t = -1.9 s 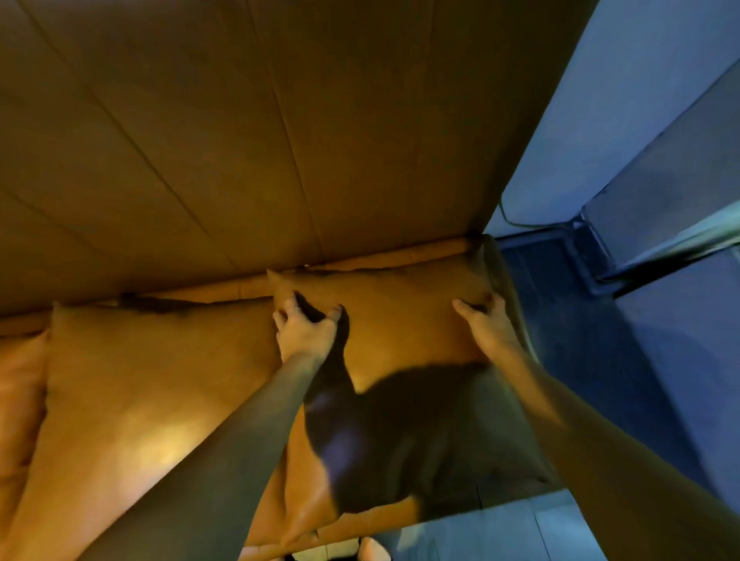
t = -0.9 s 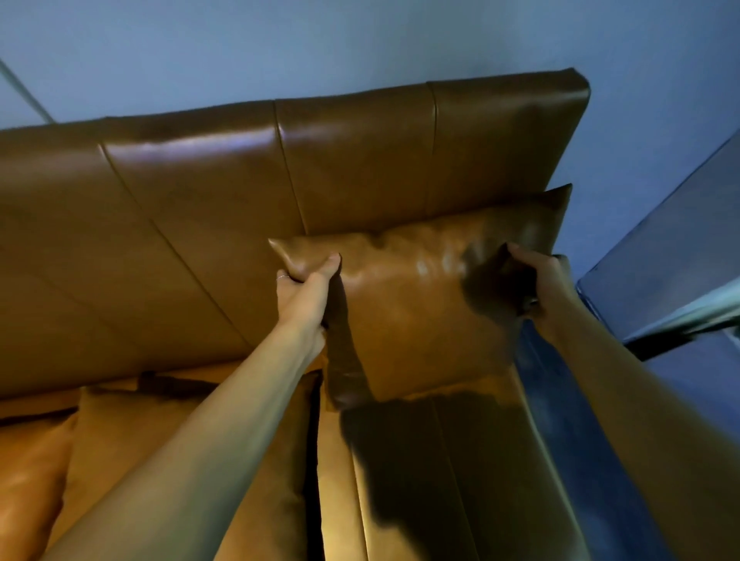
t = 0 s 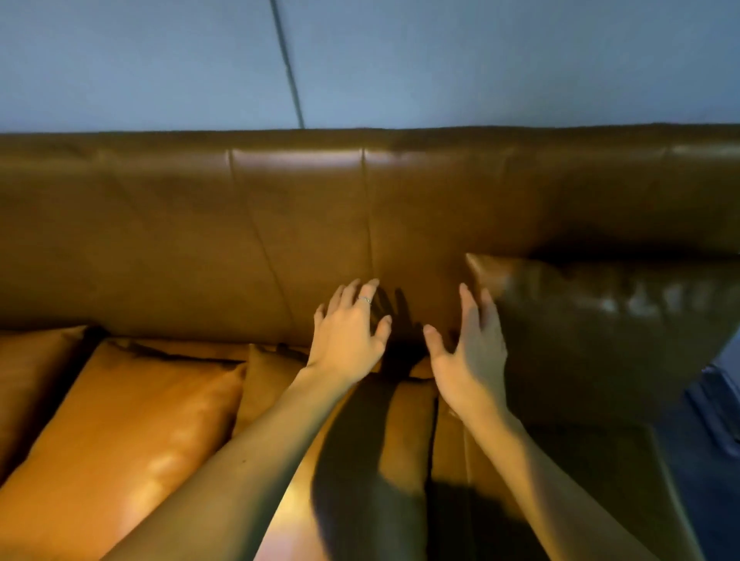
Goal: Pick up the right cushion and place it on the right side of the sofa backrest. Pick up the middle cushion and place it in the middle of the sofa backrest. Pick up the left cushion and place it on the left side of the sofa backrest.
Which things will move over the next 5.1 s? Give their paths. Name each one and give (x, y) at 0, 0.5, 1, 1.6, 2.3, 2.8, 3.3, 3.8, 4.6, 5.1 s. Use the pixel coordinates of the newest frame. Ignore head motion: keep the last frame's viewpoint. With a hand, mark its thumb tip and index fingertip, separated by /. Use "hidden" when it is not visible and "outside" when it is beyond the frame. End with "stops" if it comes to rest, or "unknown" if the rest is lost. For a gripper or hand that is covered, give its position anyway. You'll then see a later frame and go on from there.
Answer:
brown leather cushion: (341, 463) (319, 475) (321, 465) (327, 334) (325, 325) (335, 328) (358, 328) stops
orange-tan leather cushion: (121, 445) (121, 445) (121, 445) (121, 445) (121, 445) (121, 445) (121, 445) (121, 445) (158, 454) (125, 337)
left hand: (389, 314)/(375, 277) (293, 401)/(269, 380) (272, 362)/(261, 380) (242, 282)/(227, 286) (236, 285)/(227, 283) (234, 286)/(224, 286) (137, 293)/(112, 260) outside (67, 388)/(67, 400) outside/(4, 304)
right hand: (427, 325)/(464, 282) (385, 421)/(421, 420) (381, 421)/(412, 414) (378, 333)/(422, 303) (363, 334)/(412, 301) (366, 333)/(421, 307) (194, 328)/(224, 265) (52, 406)/(93, 349) (165, 390)/(217, 397) (105, 338)/(173, 308)

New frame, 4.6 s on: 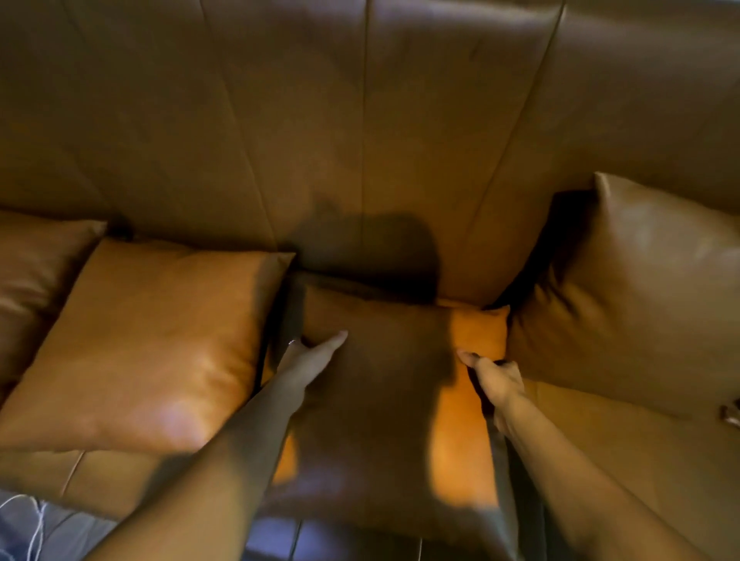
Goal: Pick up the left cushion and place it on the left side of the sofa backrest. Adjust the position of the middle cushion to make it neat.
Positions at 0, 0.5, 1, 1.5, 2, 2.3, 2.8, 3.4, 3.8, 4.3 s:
orange-tan leather cushion: (391, 411) (396, 272) (383, 257) (382, 255) (408, 260) stops
tan leather cushion: (150, 347) (150, 347) (150, 347) (150, 347) (150, 347) (150, 347) (166, 348) (155, 322) (143, 203) (162, 210)
left hand: (345, 326)/(311, 337) (324, 183)/(287, 211) (311, 181)/(285, 207) (305, 182)/(277, 192) (184, 177)/(137, 140) (49, 242)/(22, 231) (85, 283)/(75, 291) (62, 228)/(50, 258) outside (13, 123)/(21, 160)
right hand: (458, 347)/(490, 361) (459, 277)/(507, 250) (434, 252)/(487, 240) (446, 253)/(496, 249) (312, 214)/(363, 144) (165, 268)/(215, 204) (204, 287)/(263, 292) (170, 263)/(239, 267) (138, 190)/(223, 168) (141, 171)/(229, 164)

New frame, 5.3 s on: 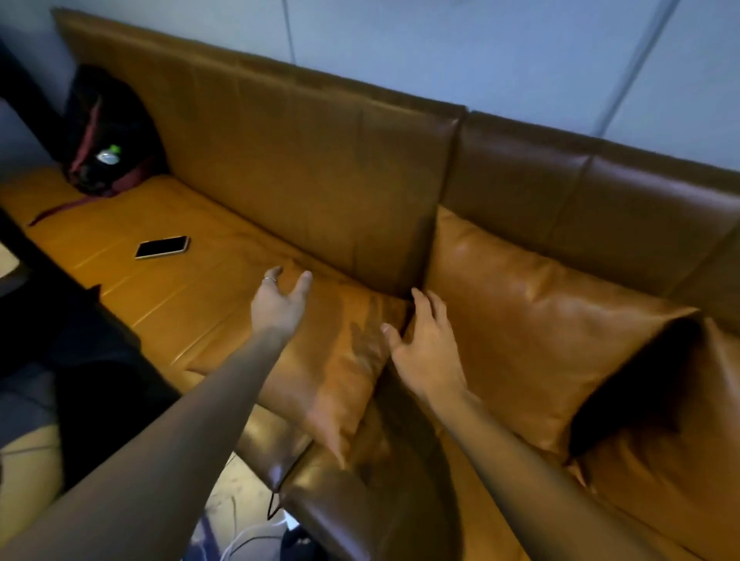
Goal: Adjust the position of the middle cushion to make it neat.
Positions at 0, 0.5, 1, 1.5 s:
tan leather cushion: (312, 353) (310, 345) (306, 337) (331, 226)
left hand: (303, 269)/(276, 265) (272, 294)/(255, 297) (278, 262)/(268, 284) (269, 172)/(276, 193)
right hand: (382, 321)/(412, 287) (347, 320)/(382, 327) (359, 307)/(389, 317) (359, 251)/(401, 242)

